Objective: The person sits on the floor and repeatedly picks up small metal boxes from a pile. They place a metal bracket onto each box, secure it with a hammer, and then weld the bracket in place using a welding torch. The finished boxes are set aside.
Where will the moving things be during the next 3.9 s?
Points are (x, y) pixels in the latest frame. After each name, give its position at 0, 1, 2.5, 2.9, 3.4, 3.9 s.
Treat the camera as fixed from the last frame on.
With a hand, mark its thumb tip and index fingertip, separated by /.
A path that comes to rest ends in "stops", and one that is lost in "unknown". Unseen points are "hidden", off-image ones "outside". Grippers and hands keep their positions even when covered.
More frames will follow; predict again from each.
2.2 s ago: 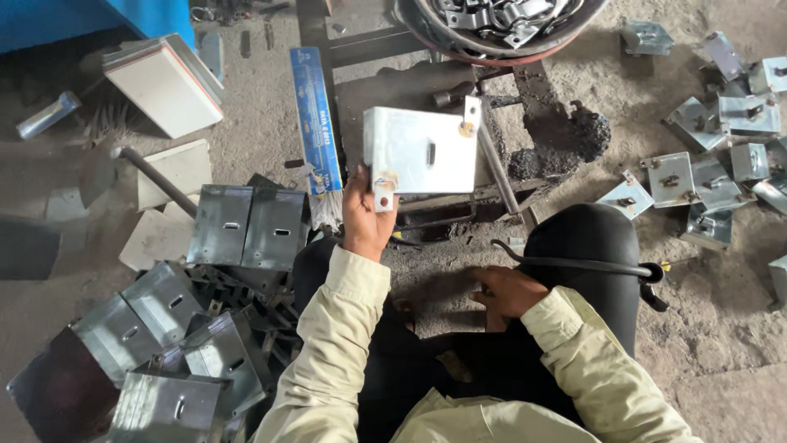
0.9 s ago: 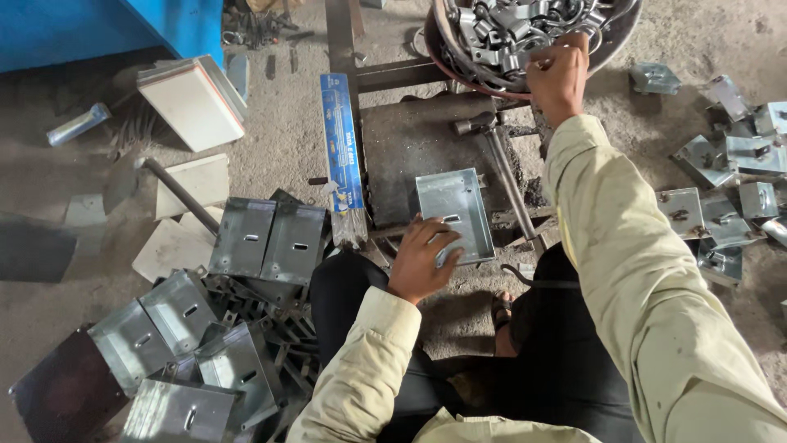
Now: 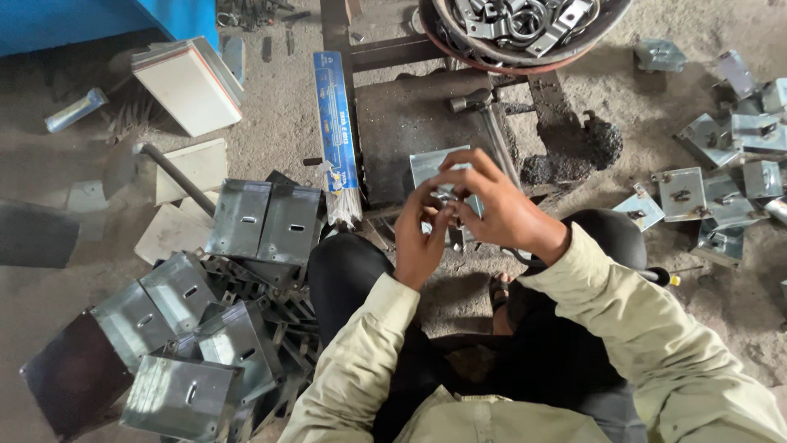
slotted metal box with tabs: (440, 172) (440, 172) (450, 189) (455, 189) (448, 180) (436, 141)
metal bracket with ring: (444, 197) (448, 192) (449, 193) (456, 193) (446, 183) (447, 160)
ball-peen hammer: (492, 135) (492, 135) (512, 233) (511, 219) (590, 208) (577, 211)
left hand: (452, 210)/(430, 177) (448, 205)/(449, 193) (461, 235)/(462, 213) (464, 239)/(466, 218) (471, 198)/(458, 189) (426, 94)/(419, 129)
right hand: (455, 206)/(438, 179) (457, 196)/(453, 177) (515, 276)/(508, 252) (510, 239)/(511, 227) (583, 239)/(580, 206) (558, 255)/(587, 226)

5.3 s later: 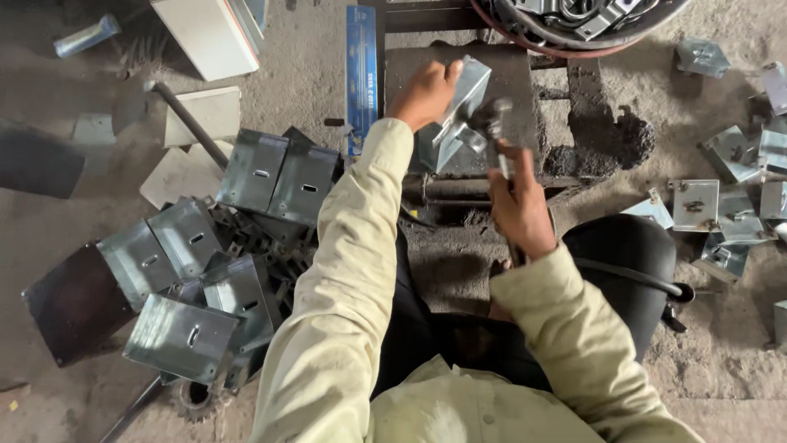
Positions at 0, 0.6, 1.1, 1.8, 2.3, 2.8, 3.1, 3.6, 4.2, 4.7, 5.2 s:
slotted metal box with tabs: (454, 114) (453, 120) (445, 122) (447, 130) (455, 131) (459, 129) (466, 133) stops
metal bracket with ring: (469, 137) (463, 142) (451, 134) (448, 120) (454, 123) (457, 121) (464, 126) stops
ball-peen hammer: (504, 158) (521, 156) (495, 168) (531, 133) stops
black welding electrode holder with cable: (678, 303) (678, 303) (678, 303) (671, 317) (668, 323) (751, 188) (629, 168) (643, 171) (638, 169) (632, 166) (603, 173)
left hand: (459, 66)/(447, 106) (456, 68)/(439, 111) (454, 68)/(439, 110) (449, 185)/(439, 201) (457, 117)/(455, 106) (462, 119)/(454, 113) stops
right hand: (503, 174)/(506, 149) (515, 177)/(523, 158) (496, 181)/(498, 157) (569, 179)/(574, 155) (683, 324)/(639, 320) (786, 217)/(745, 175) (599, 173)/(639, 165) (596, 191)/(657, 166) (590, 190)/(650, 167) (591, 188)/(641, 164) (585, 196)/(617, 173)

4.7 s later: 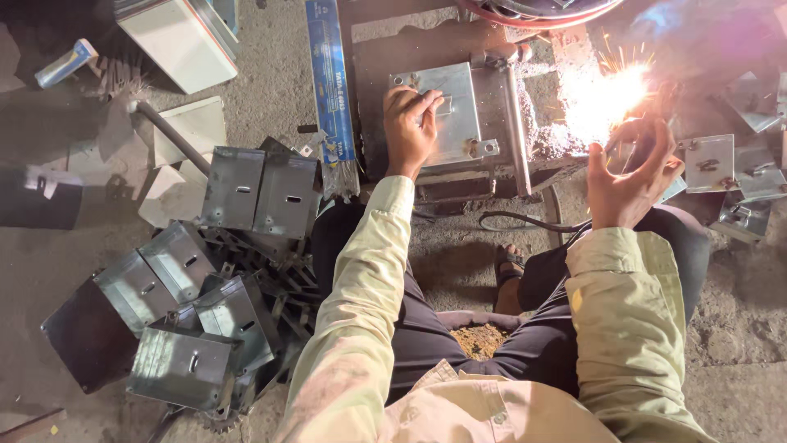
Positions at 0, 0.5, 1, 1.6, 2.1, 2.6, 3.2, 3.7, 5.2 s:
black welding electrode holder with cable: (635, 135) (596, 152) (494, 167) (485, 172) (481, 174) (482, 172) (483, 170) (481, 170) (694, 296)
left hand: (439, 100)/(437, 93) (439, 102)/(437, 94) (435, 103)/(432, 95) (433, 103)/(433, 95) (434, 105)/(432, 97) (426, 112)/(425, 99) (432, 104)/(436, 94) (427, 106)/(427, 100) (481, 152)/(393, 138)
right hand: (596, 157)/(653, 124) (585, 172)/(623, 139) (465, 195)/(515, 157) (456, 198)/(503, 161) (453, 199)/(499, 161) (451, 198)/(496, 158) (450, 197)/(494, 156) (448, 199)/(493, 157) (571, 155)/(571, 152)

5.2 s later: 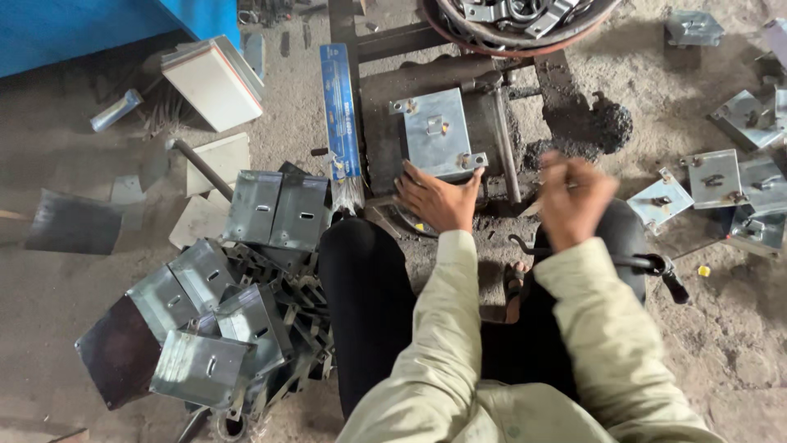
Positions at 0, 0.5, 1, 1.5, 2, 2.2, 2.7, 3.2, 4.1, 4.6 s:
slotted metal box with tabs: (437, 133) (414, 135) (466, 164) (450, 157) (462, 144) (458, 143) (446, 141) stops
metal bracket with ring: (437, 127) (416, 122) (467, 149) (447, 172) (463, 136) (459, 133) (448, 130) stops
black welding electrode holder with cable: (664, 273) (664, 273) (664, 273) (667, 270) (668, 268) (686, 231) (503, 171) (490, 174) stops
left hand: (483, 170)/(403, 160) (373, 166)/(410, 154) (414, 196)/(478, 196) (405, 194)/(473, 191) (432, 183)/(408, 111) (423, 177)/(407, 113) (413, 185)/(395, 141) (368, 168)/(365, 141) (376, 163)/(375, 142) (376, 165)/(378, 142)
right hand: (556, 164)/(557, 161) (497, 185)/(500, 184) (490, 128)/(525, 82) (653, 245)/(687, 228) (696, 274)/(661, 263) (749, 235)/(712, 219) (487, 173)/(528, 151) (467, 187)/(506, 159) (462, 190)/(497, 160) (466, 188)/(495, 161)

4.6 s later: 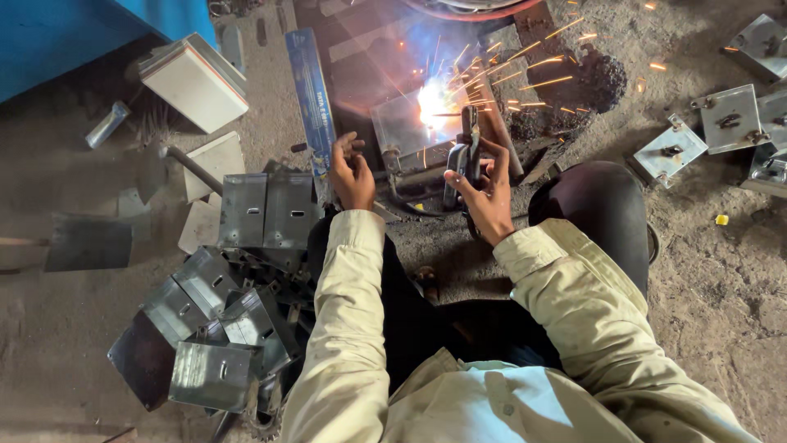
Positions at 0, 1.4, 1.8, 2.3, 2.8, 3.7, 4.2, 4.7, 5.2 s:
black welding electrode holder with cable: (464, 158) (449, 174) (441, 173) (447, 170) (447, 169) (449, 164) (443, 174) (761, 188) (663, 213)
left hand: (355, 159)/(353, 135) (350, 162)/(338, 147) (350, 163)/(336, 149) (348, 161)/(335, 148) (353, 161)/(337, 147) (352, 160)/(338, 147) (342, 159)/(339, 147) (407, 181)/(370, 125) (408, 162)/(368, 117)
right hand: (448, 174)/(477, 141) (453, 195)/(438, 167) (445, 195)/(421, 173) (448, 190)/(425, 169) (444, 191)/(427, 170) (447, 192)/(429, 167) (451, 196)/(429, 179) (785, 208)/(753, 191) (656, 199)/(686, 187)

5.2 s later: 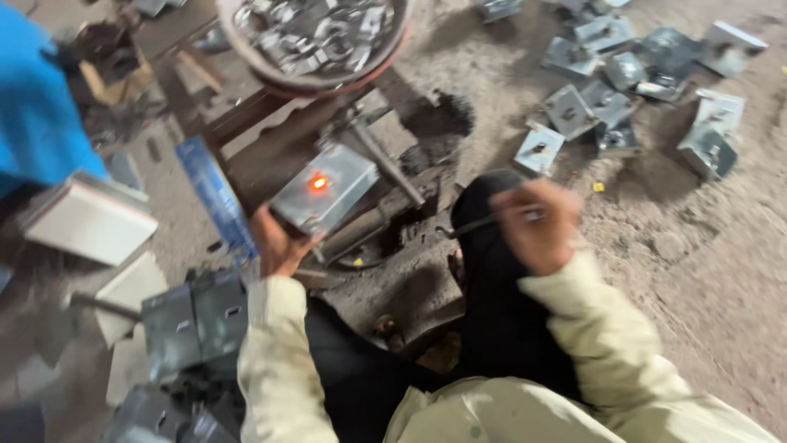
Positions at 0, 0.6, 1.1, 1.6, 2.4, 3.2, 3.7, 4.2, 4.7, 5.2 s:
slotted metal box with tabs: (323, 191) (550, 84) (572, 130) stops
metal bracket with ring: (318, 182) (573, 62) hidden hidden hidden hidden hidden hidden hidden hidden
black welding electrode holder with cable: (531, 214) (551, 214) stops
slotted metal box with tabs: outside outside outside outside (237, 293) (325, 237) (288, 247) (288, 247) (288, 247) (331, 225)
metal bracket with ring: hidden hidden hidden hidden hidden hidden (391, 45) (360, 214) (345, 241) (367, 229)
left hand: (321, 233)/(271, 203) (454, 260)/(473, 236) (269, 301)/(258, 292) (228, 412)/(200, 434) (235, 322)/(231, 314) (410, 251)/(371, 224) (369, 322)/(357, 309) (356, 295)/(354, 277) (354, 259)/(349, 253) (395, 253)/(384, 244)
right hand: (508, 207)/(523, 192) (407, 306)/(411, 297) (429, 306)/(425, 291) (428, 300)/(425, 288) (417, 294)/(415, 284) (412, 206)/(405, 209) (372, 88)/(378, 77) (394, 193)/(388, 186) (367, 230)/(364, 225) (417, 192)/(421, 174)

